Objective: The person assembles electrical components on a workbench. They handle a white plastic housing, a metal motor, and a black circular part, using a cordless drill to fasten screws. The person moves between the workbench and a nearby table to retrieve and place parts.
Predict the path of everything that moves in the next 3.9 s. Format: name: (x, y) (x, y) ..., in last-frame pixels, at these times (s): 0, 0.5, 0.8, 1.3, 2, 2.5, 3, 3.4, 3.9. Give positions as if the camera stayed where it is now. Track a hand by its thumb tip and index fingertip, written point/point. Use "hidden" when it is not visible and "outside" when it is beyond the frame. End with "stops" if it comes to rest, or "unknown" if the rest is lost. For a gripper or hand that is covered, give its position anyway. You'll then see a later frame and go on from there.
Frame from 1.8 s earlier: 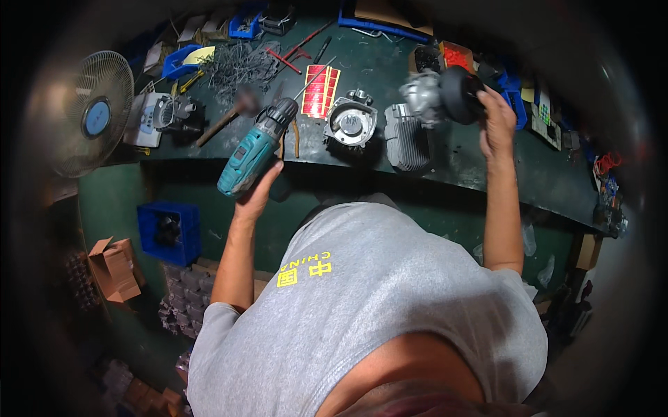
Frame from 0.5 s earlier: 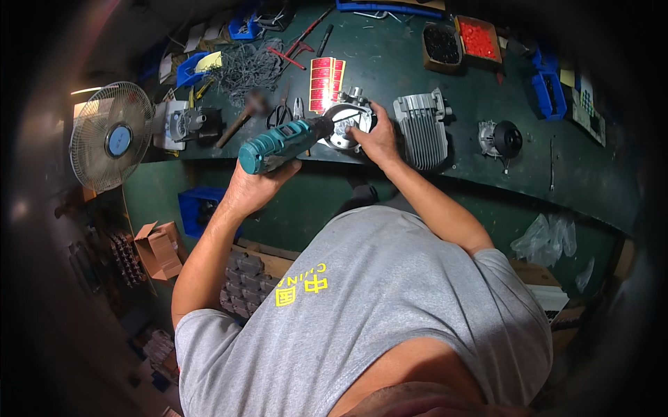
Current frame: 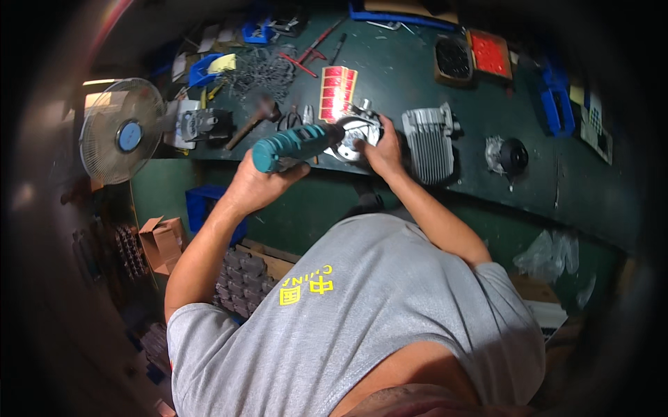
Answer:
teal cordless drill: (296, 145) (284, 147) (310, 135) stops
red T-handle wrench: (297, 65) (297, 65) (297, 65) (297, 65) (318, 37) (274, 86) (325, 108) (362, 95) (368, 124)
left hand: (307, 168)/(312, 143) (279, 171)/(273, 144) (298, 145)/(305, 123) (311, 76)/(313, 73) (319, 29)/(314, 24) (278, 89)/(280, 89) (330, 122)/(324, 118) (376, 109)/(367, 121) (365, 131)/(366, 119)
right hand: (356, 142)/(381, 117) (358, 141)/(379, 114) (366, 145)/(388, 121) (370, 149)/(392, 127) (364, 147)/(384, 125) (358, 139)/(382, 120) (357, 135)/(374, 121) (353, 136)/(366, 121) (352, 135)/(365, 120)

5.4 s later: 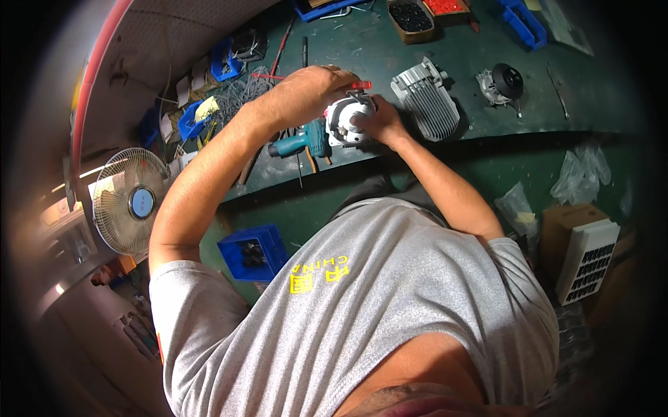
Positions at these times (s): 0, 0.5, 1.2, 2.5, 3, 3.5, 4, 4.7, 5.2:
teal cordless drill: (306, 140) (306, 140) (306, 140) (306, 140) (306, 140) (306, 140) (311, 134) (269, 135) (290, 108)
red T-handle wrench: (350, 88) (342, 83) (346, 97) (328, 76) (328, 89) (266, 76) (274, 89) stops
left hand: (349, 94)/(359, 79) (353, 93)/(349, 78) (357, 103)/(368, 74) (349, 104)/(359, 102) (338, 111)/(341, 108) (292, 105)/(277, 75) (300, 149)/(298, 128) (283, 157)/(281, 138) (295, 133)/(292, 117)

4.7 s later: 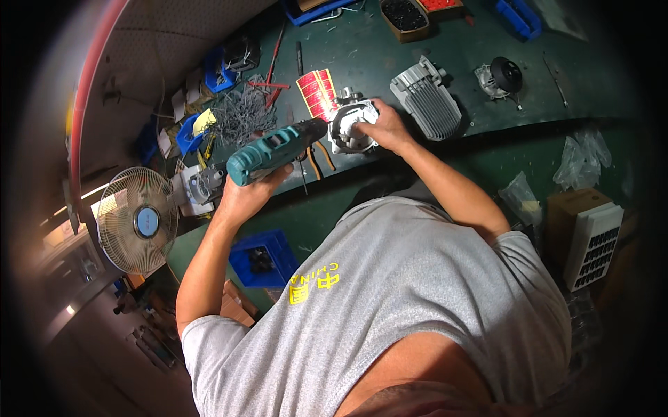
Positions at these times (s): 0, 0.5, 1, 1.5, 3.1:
teal cordless drill: (273, 150) (292, 122) (316, 84) (314, 94) (292, 182)
left hand: (289, 170)/(285, 151) (299, 145)/(295, 129) (308, 114)/(305, 103) (305, 121)/(303, 107) (303, 203)/(299, 183)

